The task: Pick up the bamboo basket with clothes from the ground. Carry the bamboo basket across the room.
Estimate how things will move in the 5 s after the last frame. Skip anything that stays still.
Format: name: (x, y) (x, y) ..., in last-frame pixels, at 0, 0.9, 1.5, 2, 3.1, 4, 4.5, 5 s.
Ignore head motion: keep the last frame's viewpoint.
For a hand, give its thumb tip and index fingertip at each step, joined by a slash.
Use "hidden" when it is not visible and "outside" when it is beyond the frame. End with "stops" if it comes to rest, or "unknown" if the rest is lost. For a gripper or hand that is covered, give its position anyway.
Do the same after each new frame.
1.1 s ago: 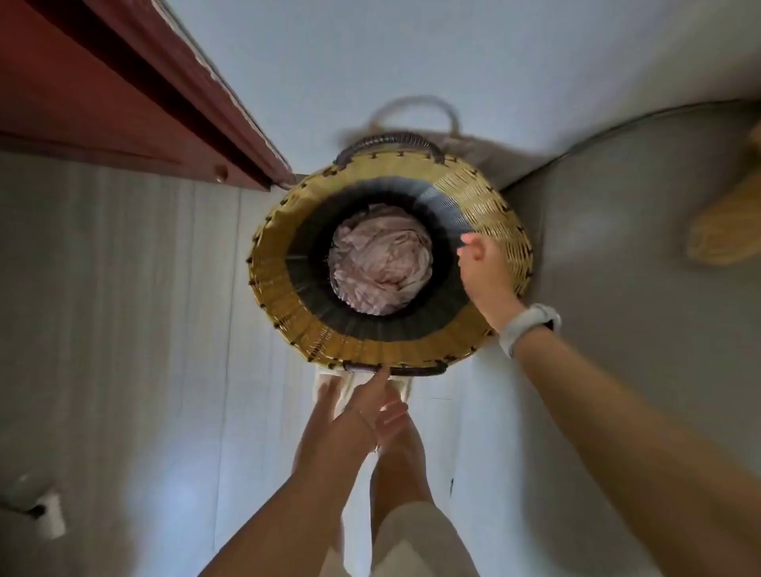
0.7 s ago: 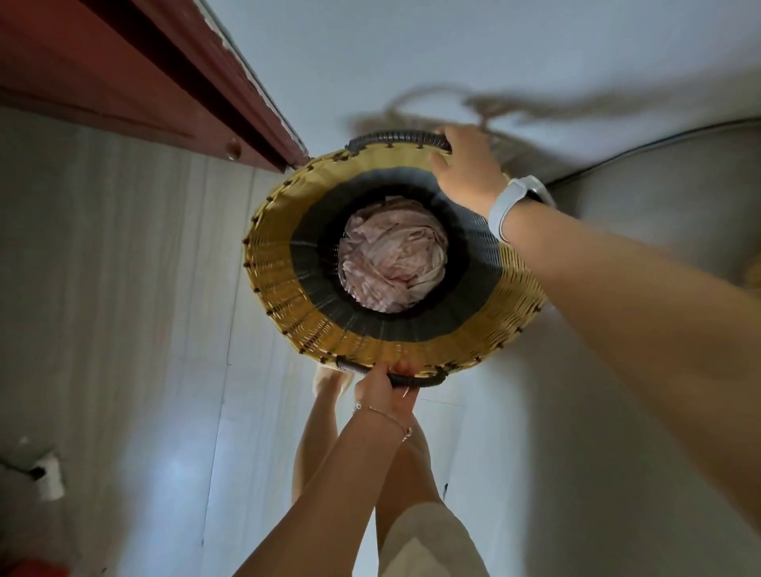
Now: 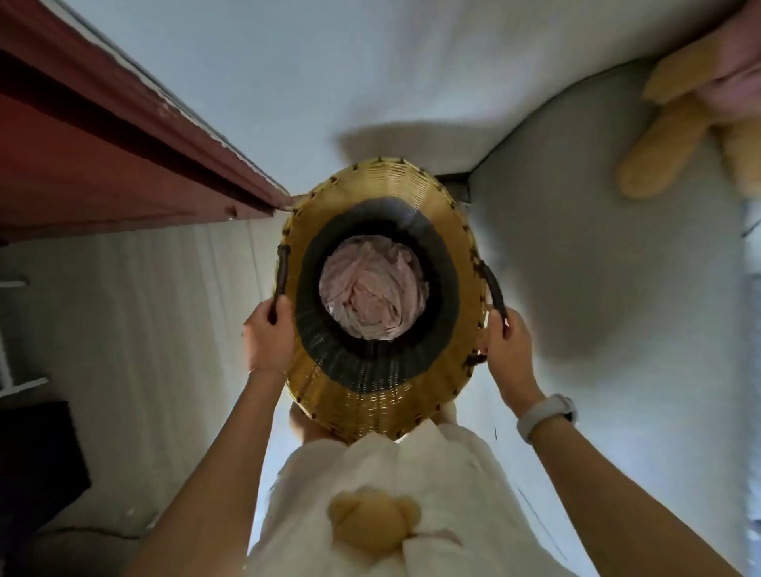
woven bamboo basket with pink clothes: (379, 295) (415, 478) outside outside outside outside outside outside
left hand: (284, 290)/(296, 301) (432, 474)/(421, 459) outside outside outside outside outside outside
right hand: (491, 309)/(484, 307) outside outside outside outside outside outside outside

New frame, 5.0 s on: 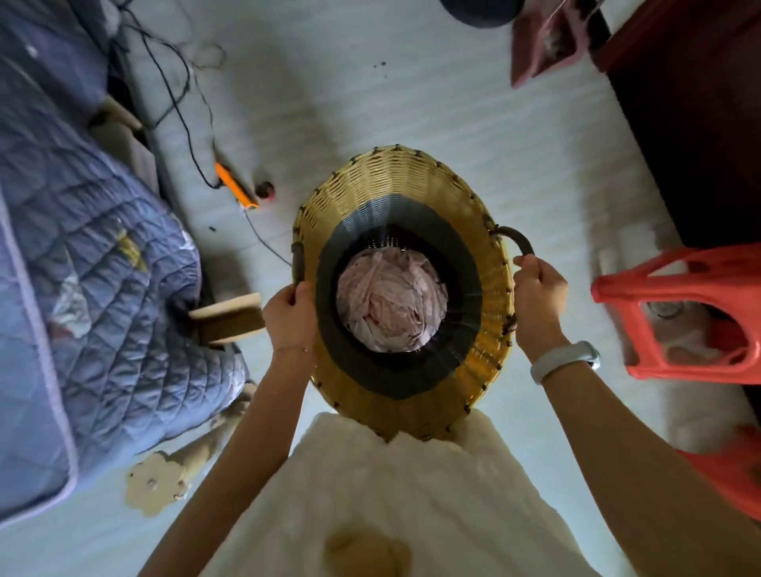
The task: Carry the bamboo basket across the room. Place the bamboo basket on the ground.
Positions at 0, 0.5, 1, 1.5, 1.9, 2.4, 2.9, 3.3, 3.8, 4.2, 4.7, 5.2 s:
woven bamboo basket with pink clothes: (400, 295) (365, 106) outside outside outside outside outside outside outside outside outside outside
left hand: (303, 280)/(321, 291) (269, 106)/(283, 107) outside outside outside outside outside outside outside outside outside outside
right hand: (528, 255)/(509, 262) (468, 46)/(451, 58) outside outside outside outside outside outside outside outside outside outside

